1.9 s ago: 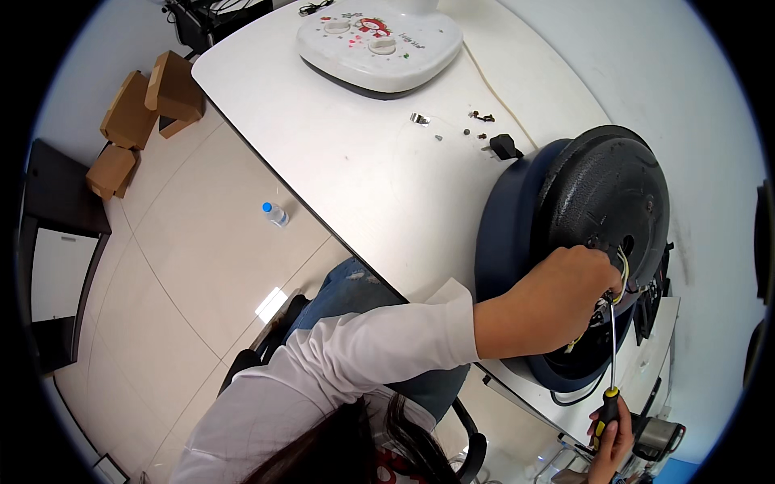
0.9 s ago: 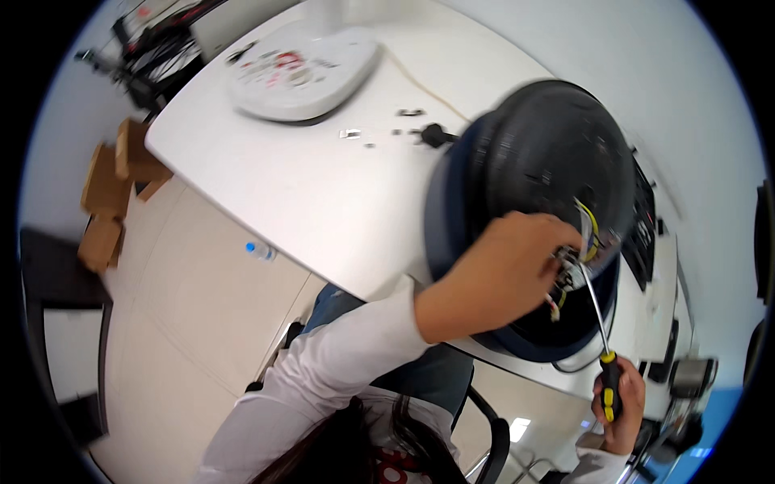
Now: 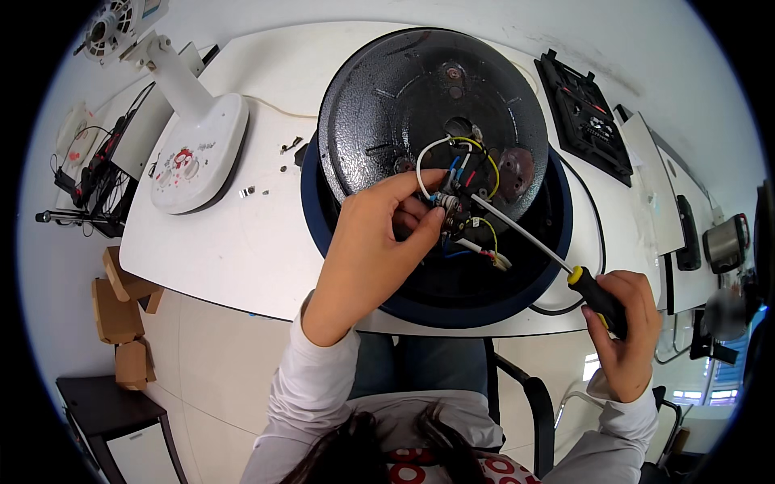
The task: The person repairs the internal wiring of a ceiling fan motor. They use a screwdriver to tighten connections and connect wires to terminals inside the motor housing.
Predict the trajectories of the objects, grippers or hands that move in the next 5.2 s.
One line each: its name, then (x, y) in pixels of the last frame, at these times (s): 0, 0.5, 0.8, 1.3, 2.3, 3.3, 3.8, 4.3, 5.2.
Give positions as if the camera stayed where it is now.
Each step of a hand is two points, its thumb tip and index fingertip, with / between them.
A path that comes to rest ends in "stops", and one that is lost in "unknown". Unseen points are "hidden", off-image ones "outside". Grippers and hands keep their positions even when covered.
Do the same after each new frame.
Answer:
black and yellow screwdriver: (573, 272) (568, 274) (569, 278) (560, 283) (556, 278) (560, 267) (554, 274) (551, 281) (548, 279)
thermostat with colored wires: (451, 203) (454, 202) (457, 202) (452, 198) (437, 183) stops
left hand: (434, 215)/(438, 175) (434, 214)/(439, 178) (434, 214)/(441, 182) (429, 208)/(419, 162) (443, 192)/(447, 175) (446, 195)/(443, 181) (447, 192)/(444, 178) (448, 189)/(445, 179) (445, 186)/(457, 175)
right hand: (587, 310)/(603, 281) (591, 308)/(590, 287) (601, 299)/(583, 287) (598, 288)/(565, 304) (578, 304)/(563, 288) (575, 304)/(581, 274) (575, 305)/(568, 285) (574, 310)/(563, 294) (571, 311)/(562, 294)

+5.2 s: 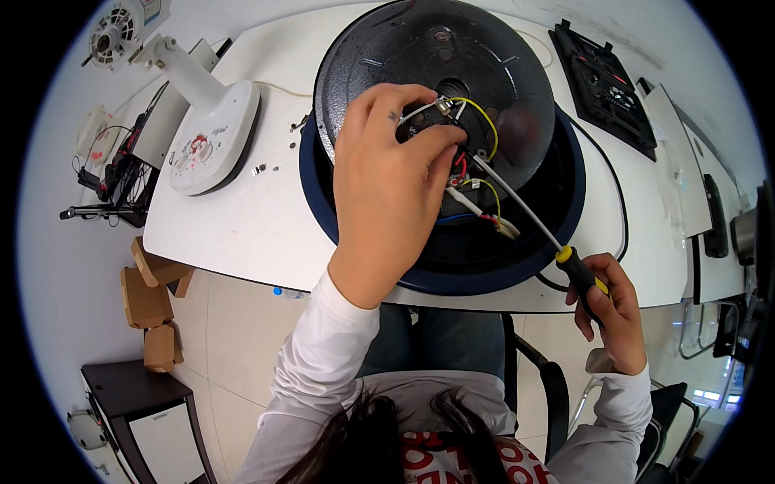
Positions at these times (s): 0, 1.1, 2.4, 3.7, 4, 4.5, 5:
black and yellow screwdriver: (562, 252) (611, 273) (616, 261) hidden hidden hidden hidden
thermostat with colored wires: (448, 151) (451, 160) (424, 181) stops
left hand: (440, 148)/(451, 135) (431, 156)/(442, 142) (275, 197)/(264, 183) (295, 158)/(292, 147) (290, 164)/(290, 153) (293, 173)/(293, 158) (296, 161)/(293, 147)
right hand: (587, 287)/(577, 269) (623, 312)/(623, 291) (602, 248)/(618, 220) unknown

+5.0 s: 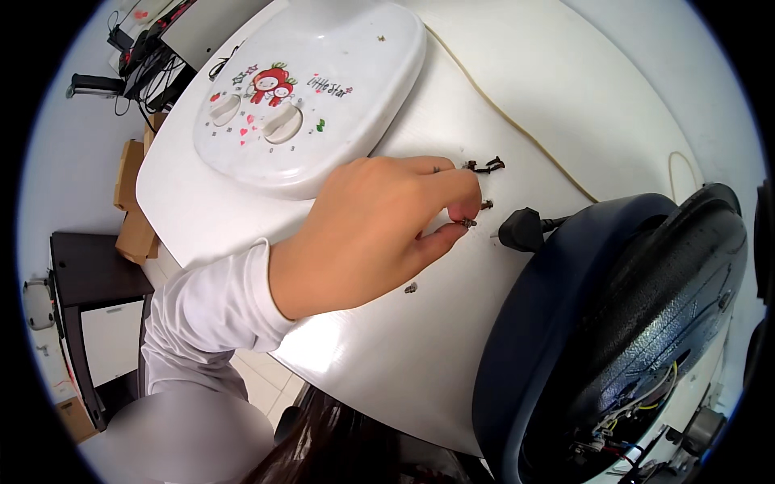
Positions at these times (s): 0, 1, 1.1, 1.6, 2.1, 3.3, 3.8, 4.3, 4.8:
small dark screw: (467, 223) (439, 110) (440, 114) (471, 172) (470, 169) hidden outside outside outside
left hand: (445, 230)/(459, 213) (414, 125)/(428, 100) (420, 119)/(454, 113) (463, 199)/(466, 158) (464, 196)/(469, 156) outside/(474, 483) outside outside outside

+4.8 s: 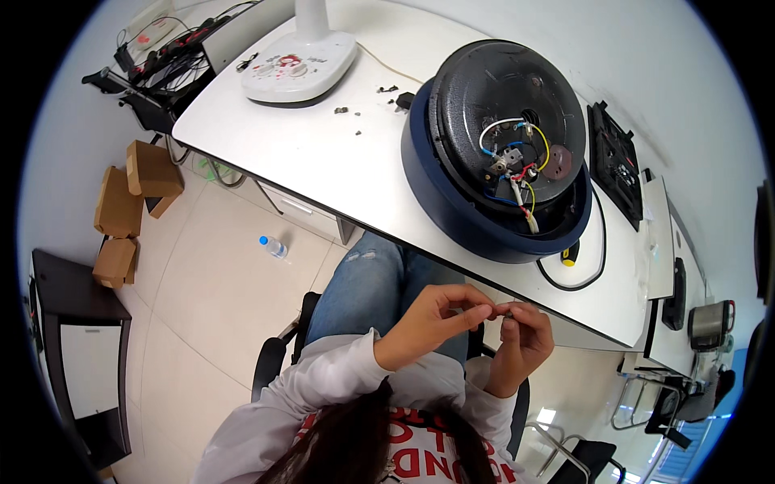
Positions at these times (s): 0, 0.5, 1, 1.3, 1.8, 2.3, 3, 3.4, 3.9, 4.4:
thermostat with colored wires: (509, 160) (509, 160) (509, 160) (507, 164) (509, 172) stops
small dark screw: (505, 313) (512, 295) (528, 269) (524, 195) (510, 180) (514, 178) hidden hidden hidden hidden
left hand: (486, 312)/(498, 309) (444, 221)/(454, 205) (482, 162)/(496, 122) (493, 165)/(508, 143) (501, 166)/(503, 156) (505, 170)/(510, 157) (505, 169)/(513, 158) stops
right hand: (501, 320)/(511, 312) (507, 296)/(518, 294) (516, 272)/(532, 269) (523, 203)/(537, 193) (512, 189)/(524, 177) (514, 189)/(523, 176) stops

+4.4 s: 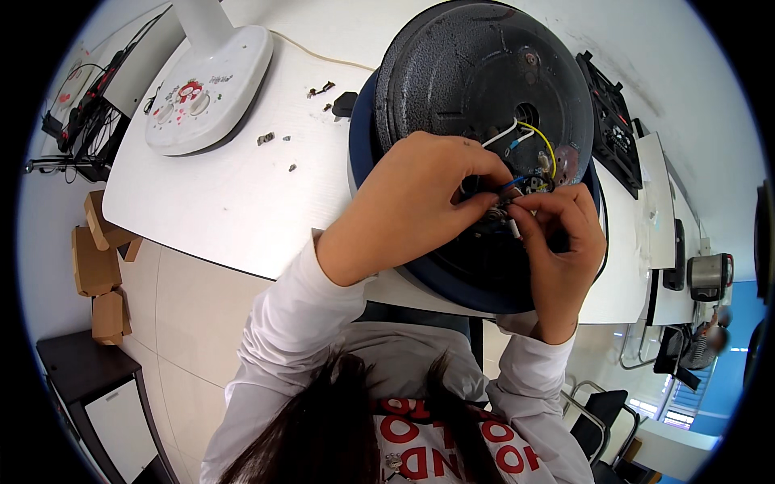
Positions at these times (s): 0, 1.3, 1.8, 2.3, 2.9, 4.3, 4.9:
thermostat with colored wires: (507, 200) (501, 188) (494, 181) (492, 178) (491, 170) (492, 152) (495, 155)
left hand: (487, 200)/(505, 179) (485, 192)/(490, 177) (477, 186)/(484, 168) (477, 179)/(479, 165) (486, 180)/(476, 160) (493, 146)/(470, 136) (493, 166)/(466, 153)
right hand: (513, 211)/(525, 202) (543, 225)/(549, 211) (494, 237)/(501, 221) (498, 224)/(503, 208) (497, 214)/(501, 200) (521, 146)/(514, 135) (513, 145)/(507, 131)

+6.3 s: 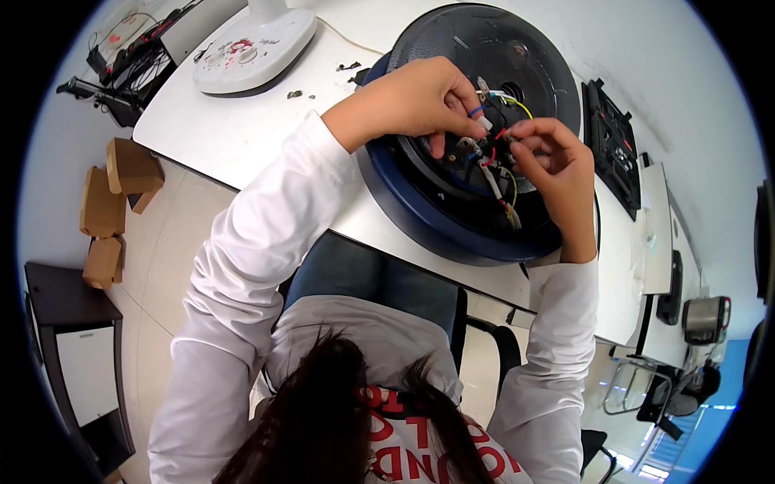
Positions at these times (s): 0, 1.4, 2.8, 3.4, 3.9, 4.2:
thermostat with colored wires: (481, 131) (488, 130) (490, 133) (505, 127) (495, 121) (490, 124)
left hand: (481, 133)/(470, 128) (482, 136)/(471, 125) (486, 138)/(480, 122) (481, 115)/(475, 104) (478, 112)/(472, 103) (473, 115)/(467, 104)
right hand: (511, 147)/(513, 128) (508, 121)/(506, 108) (512, 127)/(508, 112) (518, 130)/(518, 119) (512, 126)/(503, 112) (510, 127)/(495, 115)

